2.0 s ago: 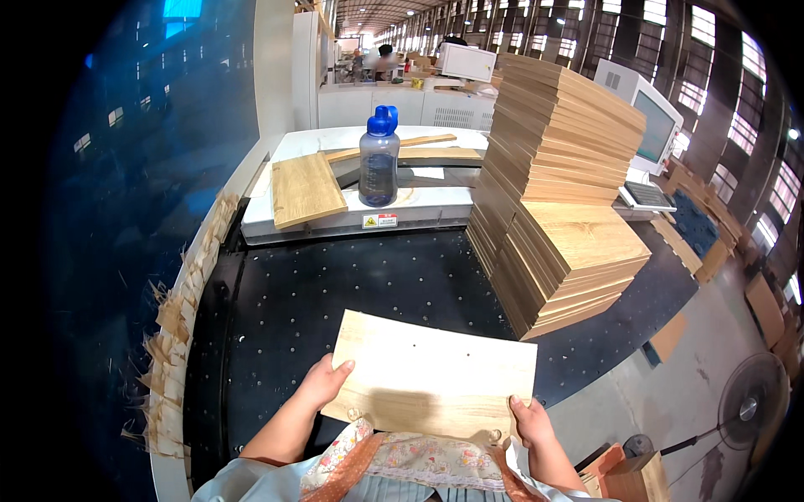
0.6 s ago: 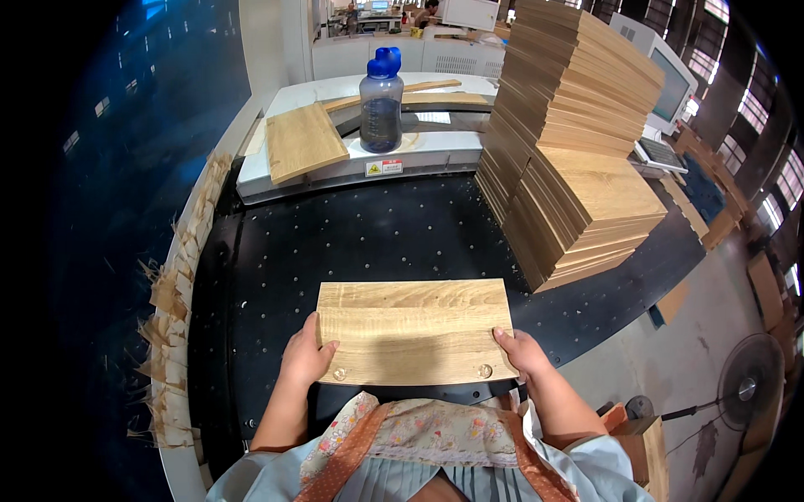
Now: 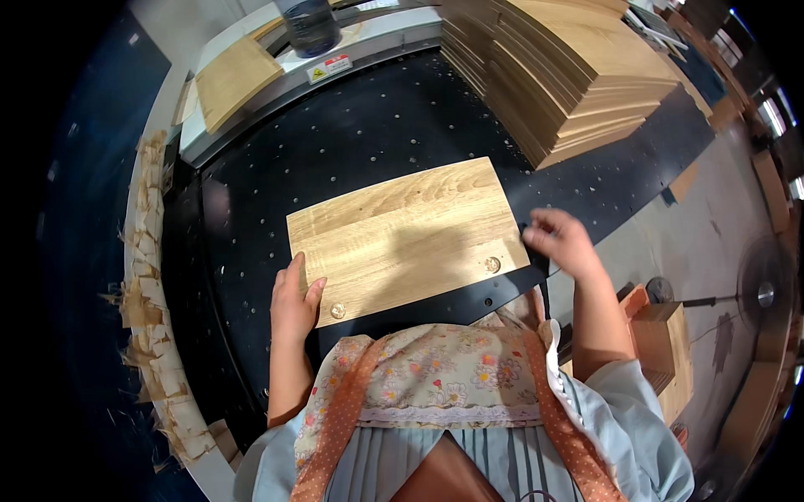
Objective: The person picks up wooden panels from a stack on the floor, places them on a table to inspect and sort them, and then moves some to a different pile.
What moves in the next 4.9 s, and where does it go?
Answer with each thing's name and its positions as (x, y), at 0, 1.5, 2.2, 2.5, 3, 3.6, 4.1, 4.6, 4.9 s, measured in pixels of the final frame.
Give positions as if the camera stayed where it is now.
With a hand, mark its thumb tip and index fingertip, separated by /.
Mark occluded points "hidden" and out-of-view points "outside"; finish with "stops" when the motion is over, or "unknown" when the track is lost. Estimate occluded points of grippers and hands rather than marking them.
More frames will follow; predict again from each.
wooden panel with hinge holes: (404, 241) (336, 236) (345, 238) (360, 236) (367, 235) (390, 234) (425, 248) stops
plain oak-grain panel: (597, 38) (597, 38) (597, 38) (597, 38) (597, 38) (597, 38) (597, 38) (601, 40) (616, 57)
left hand: (320, 282)/(300, 256) (324, 273)/(307, 252) (326, 268)/(310, 256) (325, 265)/(315, 264) (324, 266)/(315, 266) (322, 264)/(314, 261) (323, 284)/(300, 256) (320, 285)/(307, 262) (320, 286)/(309, 262)
right hand: (529, 235)/(534, 216) (511, 235)/(525, 231) (511, 233)/(523, 230) (507, 227)/(515, 223) (505, 227)/(514, 225) (504, 226)/(512, 222) (579, 160)/(597, 145) (586, 80)/(634, 69) (657, 106)/(660, 105)

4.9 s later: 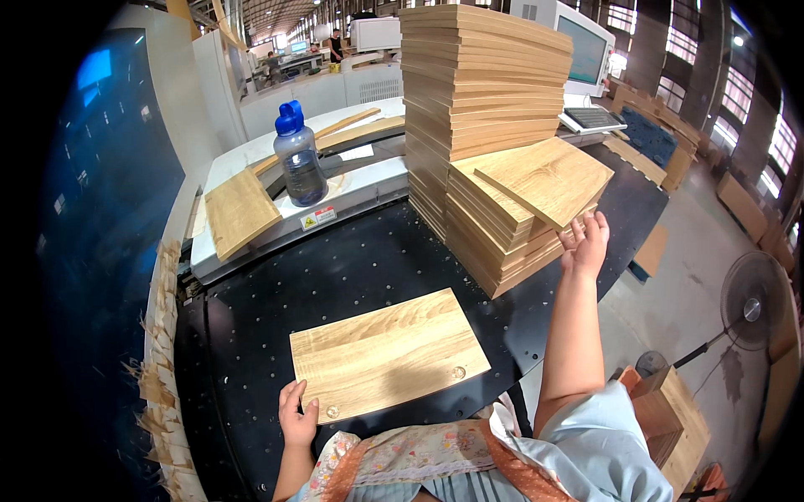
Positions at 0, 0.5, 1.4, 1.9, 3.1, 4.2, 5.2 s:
plain oak-grain panel: (546, 179) (533, 215) (476, 235) (469, 242) (389, 290) (357, 275) (280, 312)
second wooden panel with hinge holes: hidden hidden hidden (285, 273) (285, 273) (285, 273) (338, 254)
left hand: (314, 404)/(304, 383) (308, 403)/(300, 384) (311, 402)/(303, 385) (311, 403)/(303, 383) (294, 333)/(268, 293) (348, 355)/(356, 312) (254, 352)/(264, 336)
right hand: (583, 213)/(589, 208) (555, 238)/(543, 224) (486, 314)/(486, 279) (479, 315)/(476, 283) (441, 351)/(425, 315) (445, 322)/(419, 275) (388, 270)/(385, 267)

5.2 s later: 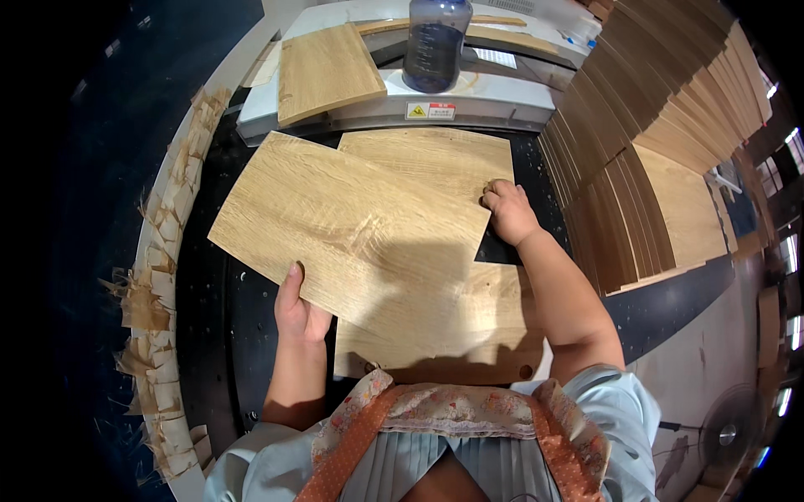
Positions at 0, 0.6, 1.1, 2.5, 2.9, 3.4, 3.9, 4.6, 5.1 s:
plain oak-grain panel: (352, 228) (359, 253) (329, 210) (282, 171) (289, 173) (296, 174) hidden hidden hidden
second wooden panel with hinge holes: (433, 161) (508, 304) (476, 327) stops
second plain oak-grain panel: (681, 207) (681, 207) (681, 207) (681, 207) (681, 207) (681, 207) (686, 217) (667, 240) (624, 260)
left hand: (294, 265)/(313, 241) (281, 263)/(300, 233) (313, 204)/(319, 197) (324, 196)/(312, 170) (323, 197)/(313, 170) (426, 289)/(424, 245) (429, 290)/(422, 246) (433, 288)/(428, 245) (430, 263)/(425, 228)
right hand: (490, 208)/(487, 203) (551, 361)/(556, 360) (588, 374)/(592, 372) (586, 355)/(595, 347) (585, 360)/(593, 353) (634, 315)/(658, 308) (679, 265)/(704, 260) (682, 281)/(674, 262) (619, 345)/(632, 295)

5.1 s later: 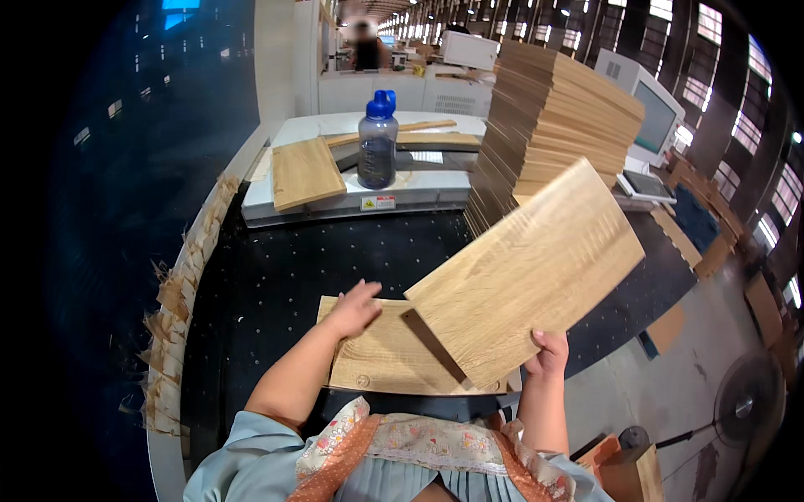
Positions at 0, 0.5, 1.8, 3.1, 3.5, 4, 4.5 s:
second wooden panel with hinge holes: (400, 351) (400, 351) (400, 351) (499, 404) (510, 416) (515, 413) (501, 426)
second plain oak-grain panel: (528, 274) (503, 267) (329, 311) (402, 344) (414, 346) (426, 347) (424, 339)
left hand: (383, 305)/(380, 284) (401, 326)/(411, 295) (278, 308)/(305, 299) (358, 343)/(382, 342) (370, 344)/(393, 343) (385, 345)/(406, 345) (382, 336)/(407, 336)
right hand: (538, 333)/(542, 296) (514, 342)/(512, 300) (534, 347)/(536, 343) (551, 398)/(545, 398) (563, 407)/(556, 406) (535, 398)/(544, 397) (524, 437)/(519, 418)

